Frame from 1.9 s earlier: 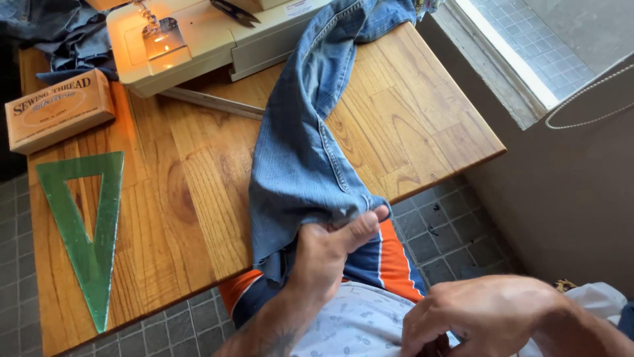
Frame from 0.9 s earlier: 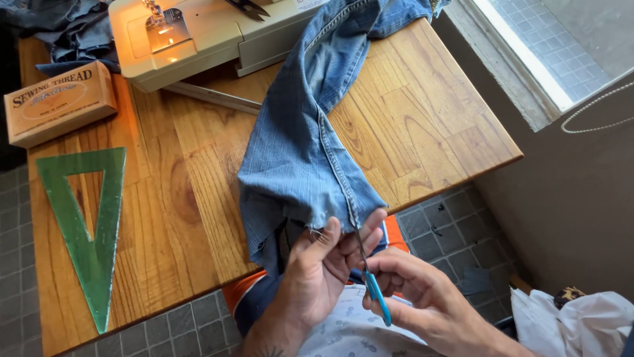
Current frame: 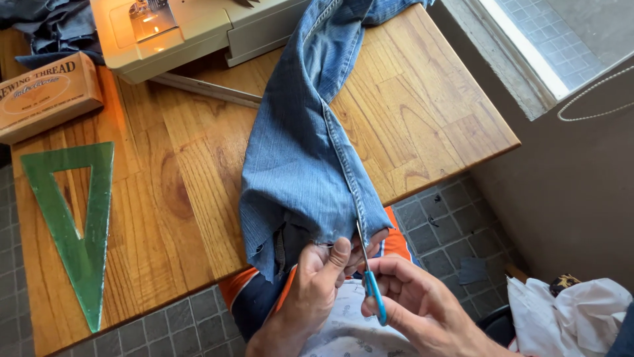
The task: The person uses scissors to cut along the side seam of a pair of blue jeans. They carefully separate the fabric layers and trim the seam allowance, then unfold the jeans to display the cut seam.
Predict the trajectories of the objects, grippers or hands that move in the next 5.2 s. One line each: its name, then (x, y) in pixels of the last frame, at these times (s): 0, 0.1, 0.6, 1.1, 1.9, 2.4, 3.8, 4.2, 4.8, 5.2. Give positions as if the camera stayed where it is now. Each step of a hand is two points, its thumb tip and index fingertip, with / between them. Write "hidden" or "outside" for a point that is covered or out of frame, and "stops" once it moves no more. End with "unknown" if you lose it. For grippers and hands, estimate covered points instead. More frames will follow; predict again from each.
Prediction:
blue jeans leg: (302, 134) (304, 136) (306, 135) (311, 139) (313, 137) (321, 139) (332, 139) (320, 139) (344, 132) (333, 129)
blue-handled scissors: (368, 268) (368, 268) (366, 264) (377, 271) (376, 255) (378, 237) (389, 164) (387, 162) (391, 201) (387, 174)
left hand: (349, 240)/(382, 236) (351, 245)/(382, 238) (349, 259)/(375, 244) (352, 265)/(384, 254) (346, 276)/(366, 265) (346, 286)/(349, 266) (345, 305)/(361, 279) (311, 305)/(311, 281) (288, 259)/(292, 264) (304, 108)/(291, 118)
right hand: (375, 300)/(359, 272) (375, 301)/(361, 274) (377, 303)/(359, 274) (391, 305)/(371, 279) (390, 286)/(371, 258) (389, 270)/(371, 241) (407, 194)/(379, 180) (405, 192)/(377, 173) (405, 238)/(381, 211) (396, 214)/(378, 184)

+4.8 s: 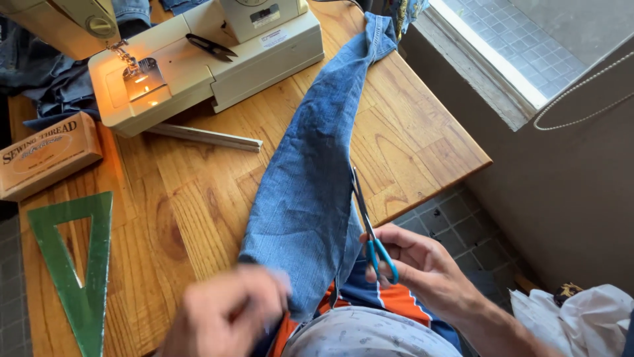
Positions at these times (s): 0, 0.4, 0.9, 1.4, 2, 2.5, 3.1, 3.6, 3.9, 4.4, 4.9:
blue jeans leg: (319, 169) (312, 164) (307, 172) (309, 185) (312, 189) (319, 188) (331, 184) (314, 198) (312, 185) (252, 192) (261, 209)
blue-handled scissors: (369, 230) (363, 204) (351, 289) (343, 304) (339, 289) (340, 281) (348, 270) (433, 105) (371, 61) (233, 77) (361, 270)
left hand: (273, 296)/(280, 299) (284, 148)/(274, 157) (300, 257)/(276, 257) (328, 252)/(313, 252) (321, 276)/(324, 271) (327, 288)/(327, 285) (306, 275)/(310, 276) (281, 245)/(272, 221) (282, 248)/(284, 224) (284, 294)/(274, 266) (279, 260)/(273, 277)
right hand: (383, 266)/(362, 239) (374, 243)/(357, 214) (376, 331)/(348, 297) (360, 356)/(336, 314) (350, 331)/(330, 297) (357, 324)/(334, 288) (359, 316)/(339, 281) (406, 143)/(417, 134) (374, 90)/(370, 59) (247, 122)/(229, 86) (341, 312)/(323, 275)

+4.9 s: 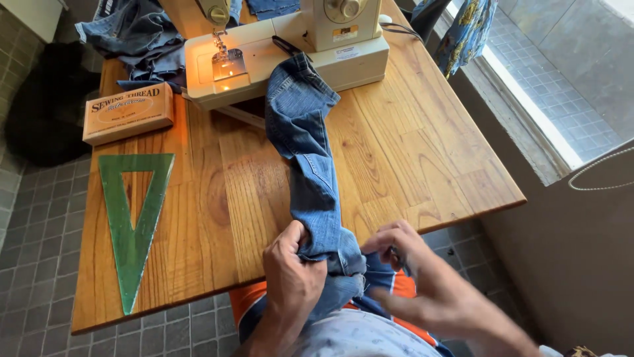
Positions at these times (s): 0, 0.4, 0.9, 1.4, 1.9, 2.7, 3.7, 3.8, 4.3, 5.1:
blue jeans leg: (315, 188) (320, 190) (309, 183) (327, 181) (330, 175) (323, 182) (317, 199) (318, 200) (315, 200) (318, 193)
blue-handled scissors: (398, 258) (367, 263) (371, 276) (390, 243) (386, 235) (396, 234) (365, 332) (363, 331) (338, 302) (345, 283)
left hand: (318, 239)/(311, 252) (310, 233)/(299, 242) (314, 259)/(310, 232) (321, 202)/(326, 192) (334, 215)/(323, 214) (332, 235)/(308, 242) (330, 296)/(325, 291) (334, 301)/(330, 290) (330, 304)/(325, 288) (332, 305)/(329, 294)
right hand: (372, 292)/(362, 255) (360, 230)/(360, 229) (352, 253)/(345, 238) (358, 204)/(356, 204) (350, 216)/(361, 223) (357, 229)/(368, 241) outside/(371, 339) outside/(357, 354) (356, 348)/(327, 319) (362, 329)/(330, 307)

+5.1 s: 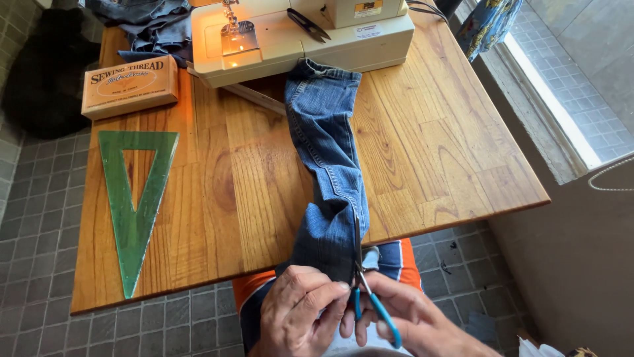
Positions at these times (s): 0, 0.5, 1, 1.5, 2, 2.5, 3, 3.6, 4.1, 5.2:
blue jeans leg: (335, 180) (344, 180) (348, 179) (348, 181) (348, 186) (350, 184) (344, 184) (340, 188) (340, 185) (344, 181)
blue-handled scissors: (361, 278) (374, 293) (374, 271) (376, 265) (373, 271) (381, 287) (376, 281) (364, 271) (378, 275) (367, 249)
left hand: (346, 301)/(342, 289) (334, 259)/(332, 253) (360, 286)/(359, 276) (361, 255)/(359, 232) (354, 250)/(358, 238) (349, 219)/(343, 208) (339, 237)/(349, 226) (328, 233)/(342, 223) (333, 211)/(329, 204) (337, 227)/(347, 220)
right hand: (380, 329)/(343, 302) (407, 343)/(352, 311) (396, 324)/(355, 292) (405, 313)/(358, 274) (394, 320)/(349, 288) (401, 341)/(362, 307) (401, 328)/(361, 303) (374, 316)/(346, 279) (399, 331)/(358, 295) (393, 294)/(350, 269)

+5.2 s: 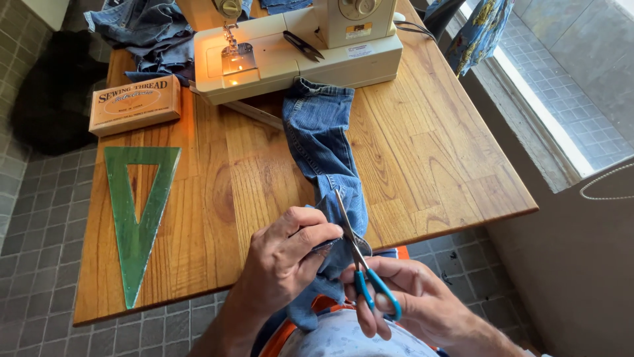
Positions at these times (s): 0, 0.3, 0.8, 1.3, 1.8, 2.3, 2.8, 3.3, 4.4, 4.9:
blue jeans leg: (335, 193) (336, 193) (340, 194) (341, 195) (347, 193) (346, 193) (340, 194) (327, 202) (262, 211) (266, 212)
blue-handled scissors: (358, 258) (362, 263) (366, 280) (361, 257) (362, 262) (367, 272) (418, 248) (312, 105) (343, 257) (376, 244)
left hand: (329, 238)/(338, 231) (332, 237)/(333, 229) (333, 228)/(333, 223) (343, 239)/(342, 231) (339, 250)/(342, 247) (319, 249)/(315, 254) (323, 235)/(317, 232) (338, 297)/(336, 289) (233, 249)/(248, 233) (313, 273)/(320, 256)
right hand: (382, 300)/(342, 278) (388, 307)/(347, 281) (390, 327)/(350, 306) (383, 301)/(339, 282) (380, 303)/(342, 284) (405, 315)/(358, 306) (425, 274)/(393, 261) (309, 127)/(320, 130) (336, 227)/(335, 226) (383, 259)/(355, 238)

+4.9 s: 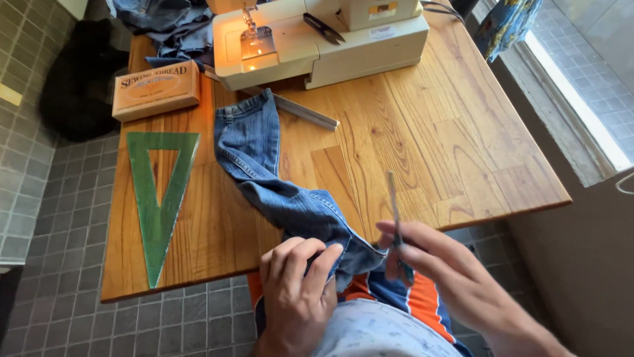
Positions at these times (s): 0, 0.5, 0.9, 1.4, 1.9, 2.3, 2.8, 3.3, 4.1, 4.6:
blue jeans leg: (285, 200) (287, 206) (285, 206) (277, 206) (267, 207) (262, 211) (252, 219) (247, 221) (248, 220) (240, 224)
blue-handled scissors: (398, 236) (401, 310) (369, 282) (350, 272) (336, 276) (332, 275) (322, 281) (326, 281) (307, 281) (311, 277)
left hand: (332, 263)/(339, 247) (345, 258)/(343, 250) (348, 270)/(344, 264) (344, 279)/(336, 271) (334, 278)/(328, 277) (329, 285)/(322, 290) (313, 304)/(305, 302) (297, 300)/(289, 303) (305, 302)/(297, 305) (296, 305)/(288, 310)
right hand: (405, 252)/(376, 229) (424, 350)/(398, 329) (401, 317)/(360, 310) (379, 301)/(343, 293) (356, 305)/(340, 303) (349, 304)/(333, 303) (338, 315)/(320, 296) (341, 311)/(328, 283) (317, 310)/(305, 297) (320, 308)/(309, 283)

